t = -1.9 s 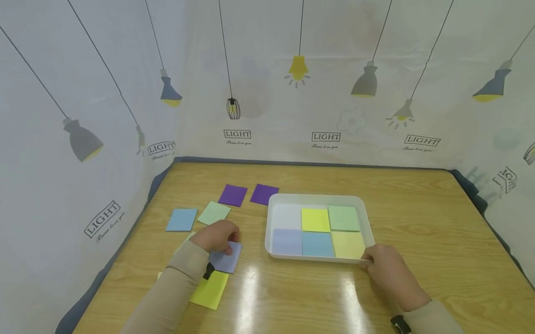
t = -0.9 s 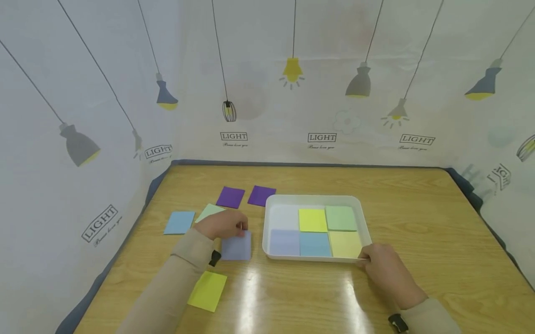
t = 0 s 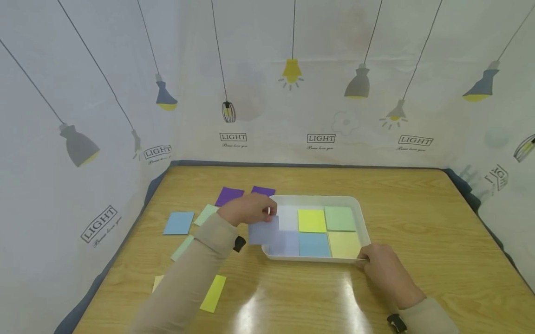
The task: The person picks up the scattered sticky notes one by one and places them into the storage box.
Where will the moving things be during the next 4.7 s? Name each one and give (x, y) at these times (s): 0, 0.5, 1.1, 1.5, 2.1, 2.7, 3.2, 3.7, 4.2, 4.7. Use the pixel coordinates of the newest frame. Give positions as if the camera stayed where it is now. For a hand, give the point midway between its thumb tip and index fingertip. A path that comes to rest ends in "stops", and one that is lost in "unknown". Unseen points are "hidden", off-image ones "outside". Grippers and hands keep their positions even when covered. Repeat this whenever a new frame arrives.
lavender sticky note pad: (263, 230) (281, 235) (284, 240) stops
left hand: (273, 217) (290, 222) (293, 231) (292, 230) (291, 232) (289, 232) (287, 227) (279, 212) (268, 204) (266, 196)

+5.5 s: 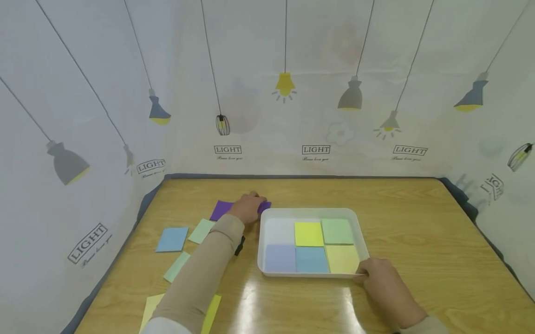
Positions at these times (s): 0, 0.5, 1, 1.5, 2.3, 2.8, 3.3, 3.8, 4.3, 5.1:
dark purple sticky note pad: (260, 210) (260, 210) (259, 209) (257, 208) (251, 211) (248, 211) (249, 211) (261, 213) (274, 220) (281, 228)
left hand: (266, 205) (262, 204) (263, 207) (262, 206) (257, 198) (254, 201) (254, 201) (265, 201) (277, 209) (286, 215)

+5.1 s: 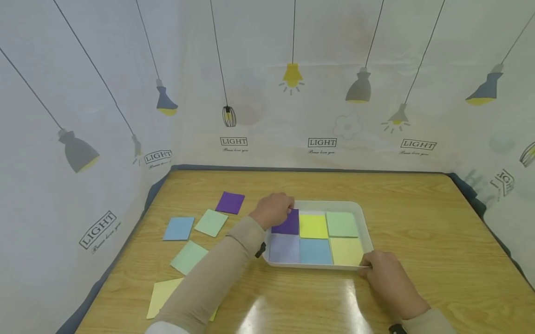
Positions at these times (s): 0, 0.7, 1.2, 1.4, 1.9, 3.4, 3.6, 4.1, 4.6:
left hand: (291, 208) (290, 209) (290, 210) (290, 210) (289, 211) (281, 204) (278, 205) (263, 200) (248, 199)

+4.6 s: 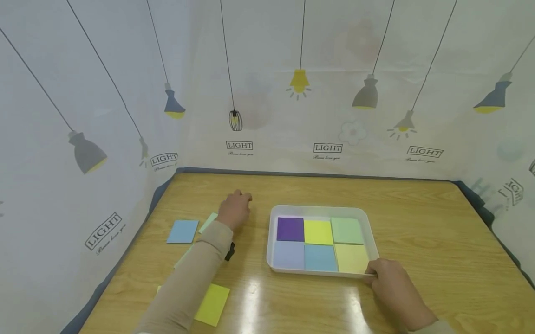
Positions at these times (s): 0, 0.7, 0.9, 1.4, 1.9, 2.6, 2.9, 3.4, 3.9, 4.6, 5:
dark purple sticky note pad: (236, 207) (239, 207) (239, 207) (239, 207) (236, 207) (241, 204) (246, 204) (261, 205) (284, 210) (293, 224) (292, 226)
left hand: (252, 203) (247, 203) (247, 204) (247, 201) (245, 197) (247, 192) (253, 191) (267, 192) (289, 198) (300, 209) (299, 212)

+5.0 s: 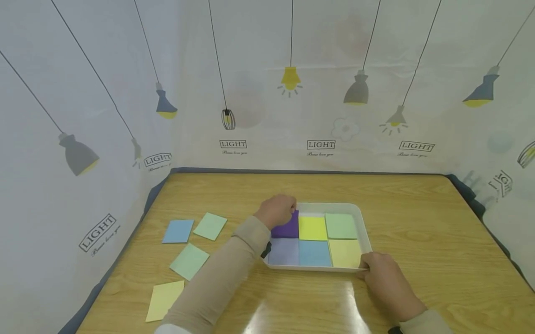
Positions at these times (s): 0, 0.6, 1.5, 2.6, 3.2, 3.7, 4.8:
left hand: (293, 209) (293, 211) (286, 208) (234, 211) (218, 215) stops

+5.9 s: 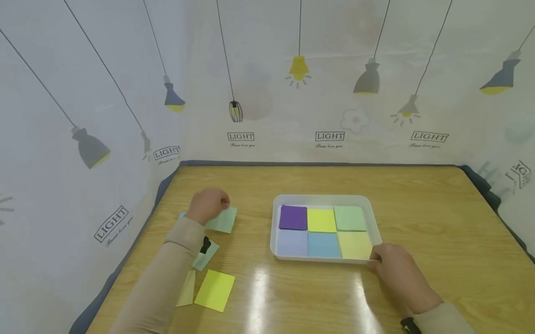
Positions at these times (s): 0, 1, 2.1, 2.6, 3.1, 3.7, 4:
light green sticky note pad: (222, 219) (241, 209) (289, 207) (307, 208) (328, 211) (348, 217) (353, 217)
left hand: (231, 203) (249, 194) (294, 193) (312, 195) (331, 199) (347, 202) (352, 202)

